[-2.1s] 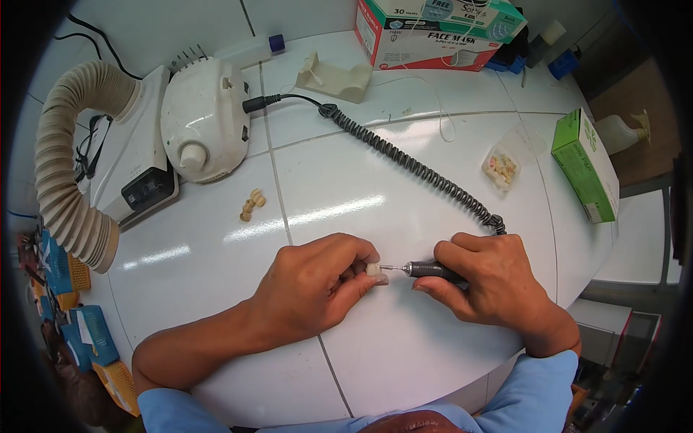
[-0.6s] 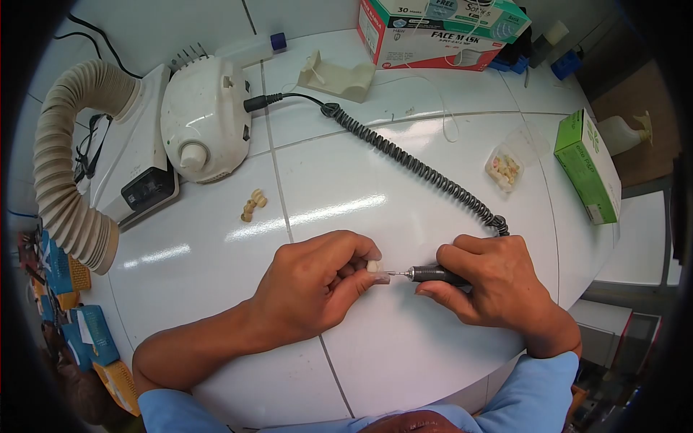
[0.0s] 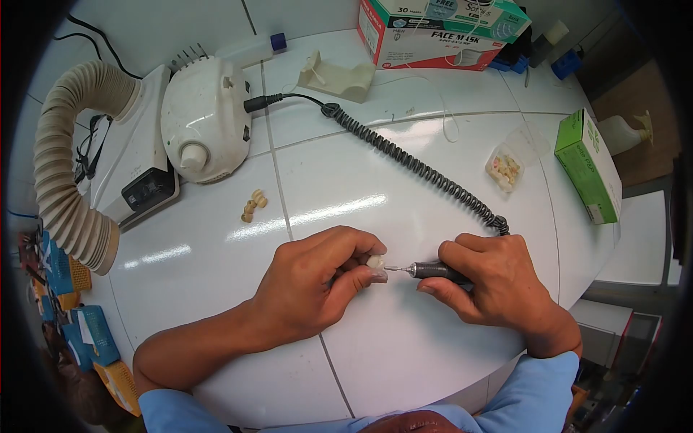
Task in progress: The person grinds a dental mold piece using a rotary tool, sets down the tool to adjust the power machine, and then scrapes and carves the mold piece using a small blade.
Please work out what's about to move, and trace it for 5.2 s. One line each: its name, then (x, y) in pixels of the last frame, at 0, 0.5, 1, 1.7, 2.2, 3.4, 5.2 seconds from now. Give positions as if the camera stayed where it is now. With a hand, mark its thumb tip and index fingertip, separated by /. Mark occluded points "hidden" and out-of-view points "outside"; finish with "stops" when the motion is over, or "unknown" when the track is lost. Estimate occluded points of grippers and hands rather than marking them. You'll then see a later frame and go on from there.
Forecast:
dark rotary handpiece with coiled cord: (441, 272) (441, 271) (440, 275) (441, 272) (448, 260) (447, 315) (438, 275)
small whitish dental mold piece: (376, 263) (381, 270) (378, 264) (381, 272) (381, 269) (384, 276) (381, 281)
left hand: (369, 272)/(375, 251) (380, 285)/(385, 260) (372, 277)/(387, 252) (377, 282)/(387, 259) (377, 279)/(380, 256) (379, 283)/(387, 263) (381, 293)/(373, 276)
right hand: (422, 285)/(454, 272) (421, 287)/(454, 273) (424, 293)/(456, 276) (425, 289)/(458, 275) (425, 280)/(459, 266) (436, 309)/(400, 278) (418, 293)/(452, 276)

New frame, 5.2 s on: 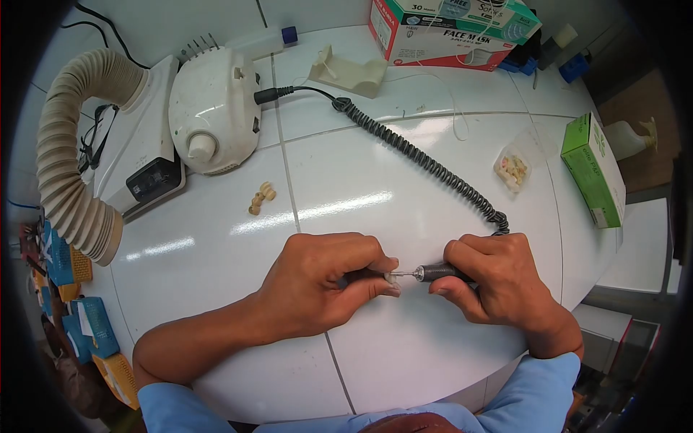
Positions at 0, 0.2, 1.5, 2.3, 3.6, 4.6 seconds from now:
dark rotary handpiece with coiled cord: (446, 273) (446, 273) (446, 274) (461, 261) (322, 54) (355, 62)
small whitish dental mold piece: (390, 277) (390, 277) (390, 276) (386, 259) hidden hidden
left hand: (389, 289)/(381, 272) (390, 288)/(382, 271) (385, 288)/(384, 269) (389, 274)/(388, 261) (381, 278)/(385, 264) (383, 275)/(384, 267)
right hand: (425, 290)/(459, 274) (426, 289)/(460, 274) (427, 290)/(461, 277) (437, 291)/(458, 256) (321, 64)/(326, 43) (190, 122)/(258, 113)

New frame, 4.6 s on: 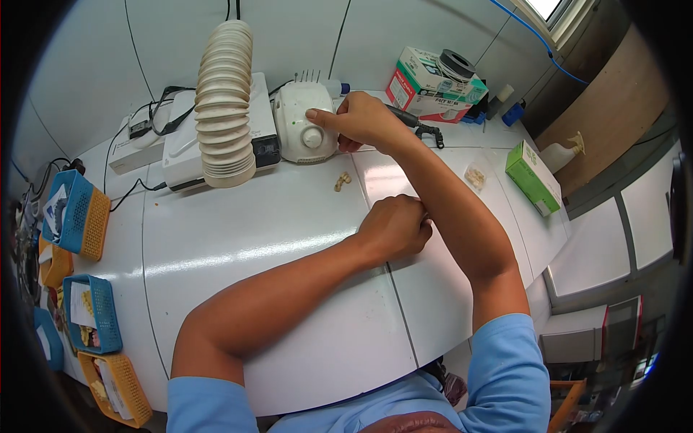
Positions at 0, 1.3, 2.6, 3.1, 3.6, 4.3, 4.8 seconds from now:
right hand: (308, 119)/(343, 130) (367, 43)/(366, 45) (444, 219)/(446, 212) (444, 222)/(443, 216) (443, 226)/(441, 217) stops

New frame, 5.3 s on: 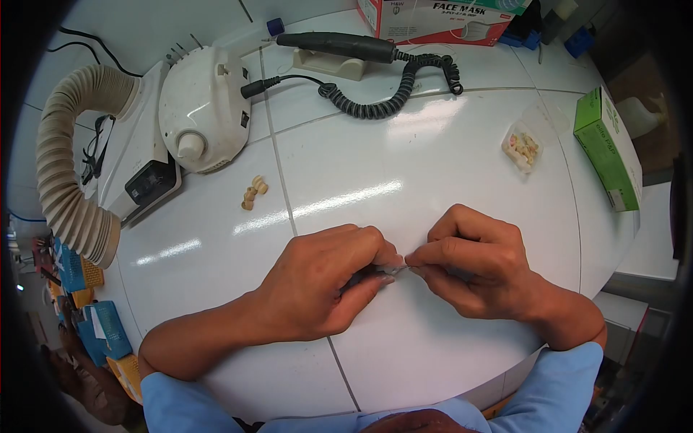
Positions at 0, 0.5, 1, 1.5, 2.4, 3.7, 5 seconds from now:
small whitish dental mold piece: (391, 271) (392, 273) (393, 272) (393, 268) (393, 272) (395, 273) (385, 249)
left hand: (376, 283)/(388, 265) (377, 282)/(389, 264) (374, 283)/(388, 265) (380, 282)/(391, 260) (380, 282)/(388, 259) (379, 285)/(389, 264) (380, 263)/(402, 239)
right hand: (429, 268)/(419, 263) (425, 269)/(417, 263) (421, 274)/(417, 266) (420, 272)/(417, 267) (422, 273)/(421, 270) (424, 275)/(427, 277) (431, 255)/(428, 252)

